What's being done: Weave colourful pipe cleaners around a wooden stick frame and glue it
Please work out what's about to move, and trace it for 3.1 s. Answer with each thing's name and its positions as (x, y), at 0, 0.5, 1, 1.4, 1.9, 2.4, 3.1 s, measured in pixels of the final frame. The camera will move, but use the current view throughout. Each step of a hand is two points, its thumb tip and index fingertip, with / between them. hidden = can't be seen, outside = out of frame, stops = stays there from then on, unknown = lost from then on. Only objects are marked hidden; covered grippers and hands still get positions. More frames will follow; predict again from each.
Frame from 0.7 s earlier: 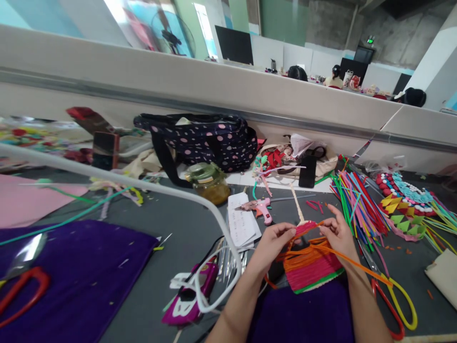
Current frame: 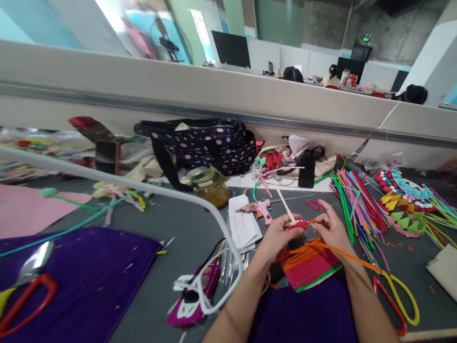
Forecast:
stick frame woven with pink, orange and green pipe cleaners: (308, 260) (308, 261) (307, 259) (307, 235) (311, 218) (307, 212) (314, 228)
left hand: (306, 230)/(303, 219) (301, 236)/(296, 213) unknown
right hand: (315, 226)/(319, 202) (314, 224)/(316, 202) (315, 222)/(317, 201) (352, 213)/(349, 217) (359, 208)/(358, 207) (356, 209)/(358, 207) (355, 206)/(353, 208)

